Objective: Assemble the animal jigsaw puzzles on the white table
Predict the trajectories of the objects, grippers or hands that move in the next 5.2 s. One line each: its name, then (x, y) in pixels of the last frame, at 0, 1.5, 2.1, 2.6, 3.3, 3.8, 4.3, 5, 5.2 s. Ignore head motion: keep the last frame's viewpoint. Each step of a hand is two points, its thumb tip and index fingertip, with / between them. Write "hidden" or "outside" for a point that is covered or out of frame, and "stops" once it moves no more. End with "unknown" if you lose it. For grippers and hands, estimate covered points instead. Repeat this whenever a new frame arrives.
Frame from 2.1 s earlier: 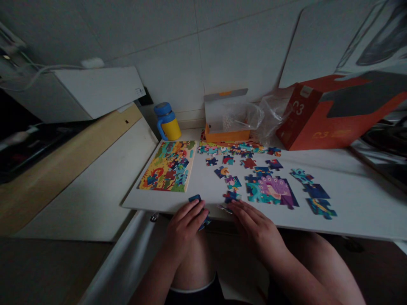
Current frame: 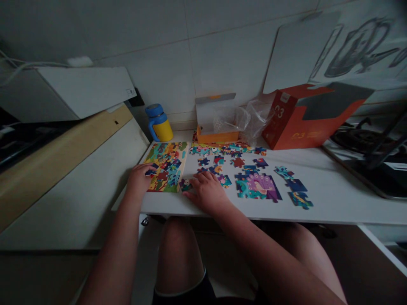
navy puzzle piece with red patch: (202, 171) (190, 174) stops
blue and orange puzzle piece: (216, 170) (216, 170) (206, 172) (201, 172) stops
teal and magenta puzzle piece: (225, 180) (225, 180) (218, 181) (212, 181) stops
red-brown puzzle piece: (238, 162) (238, 162) (225, 165) (221, 166) (215, 167) stops
purple dinosaur puzzle section: (257, 186) (257, 186) (257, 186) (257, 186) (244, 178) (240, 174) (242, 171) stops
green and purple puzzle piece: hidden hidden hidden hidden hidden hidden (171, 160) (243, 178) (243, 176)
left hand: (148, 175)/(156, 170) (151, 170)/(156, 166) (152, 170)/(156, 166) (152, 170)/(155, 165) (152, 170)/(155, 166) (161, 169)/(162, 166) (178, 169)/(174, 163) (241, 183)/(246, 175) (239, 179)/(241, 171)
right hand: (184, 193)/(190, 183) (237, 167)/(235, 162) (211, 182)/(211, 171) (211, 181)/(213, 168) (235, 187)/(232, 173) (235, 179)/(235, 171) (258, 166)/(252, 165) (248, 178)/(246, 175) (247, 178)/(244, 175)

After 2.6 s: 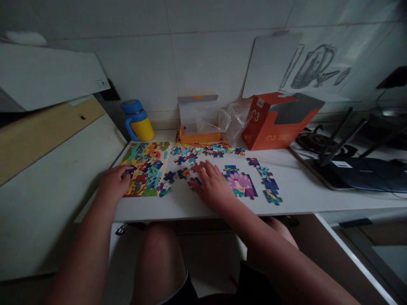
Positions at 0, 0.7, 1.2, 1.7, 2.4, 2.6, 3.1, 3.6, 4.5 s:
purple dinosaur puzzle section: (238, 185) (225, 179) (221, 175) (223, 171) stops
green and purple puzzle piece: hidden hidden hidden (150, 162) (224, 178) (223, 177) (238, 185) (239, 192) (238, 191)
left hand: (128, 173)/(133, 168) (128, 173)/(132, 169) (138, 172)/(140, 168) (158, 171)/(154, 165) (222, 183)/(226, 176) (219, 180)/(222, 171) (224, 187)/(228, 183) (226, 185)/(232, 182) (236, 196)/(235, 186)
right hand: (193, 183)/(195, 170) (216, 188)/(213, 174) (216, 179)/(217, 171) (237, 166)/(232, 166) (228, 178)/(226, 176) (227, 178)/(225, 175) (241, 178)/(239, 176) (241, 185)/(242, 186) (242, 184)/(243, 186)

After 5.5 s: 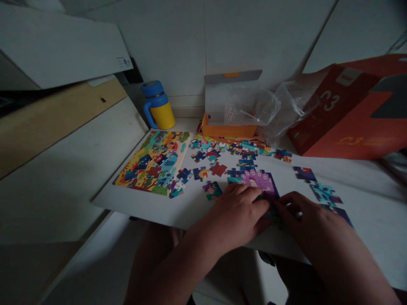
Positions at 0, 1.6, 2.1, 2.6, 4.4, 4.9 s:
teal, orange and navy puzzle piece: (282, 155) (282, 155) (282, 155) (282, 155) hidden (266, 149)
left hand: (271, 220)/(268, 208) (263, 214)/(270, 203) (265, 217)/(271, 205) (262, 216)/(268, 203) (270, 220)/(270, 205) (270, 221)/(270, 207)

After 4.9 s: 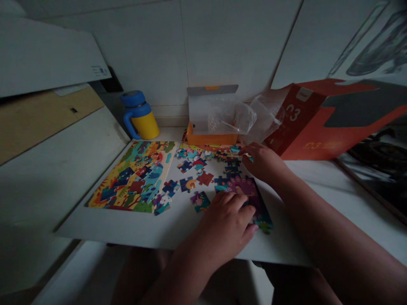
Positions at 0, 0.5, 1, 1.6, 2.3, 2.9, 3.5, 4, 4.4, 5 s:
yellow-green puzzle piece: hidden hidden hidden hidden hidden hidden (171, 175) (268, 241) (274, 242) (279, 243)
left hand: (257, 228)/(256, 213) (258, 228)/(256, 213) (258, 228)/(255, 214) (259, 228)/(255, 214) (246, 217)/(246, 204) (144, 163)/(144, 157) (182, 177)/(172, 174) (267, 236)/(258, 231) (269, 236)/(268, 230) (282, 263)/(282, 247)

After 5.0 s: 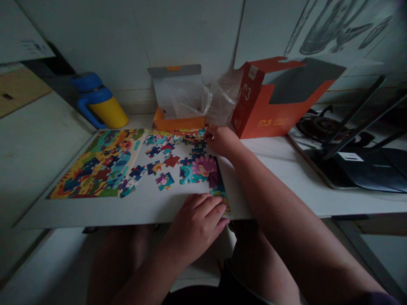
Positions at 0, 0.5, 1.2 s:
left hand: (225, 220)/(227, 208) (222, 217)/(226, 209) (221, 212)/(221, 213)

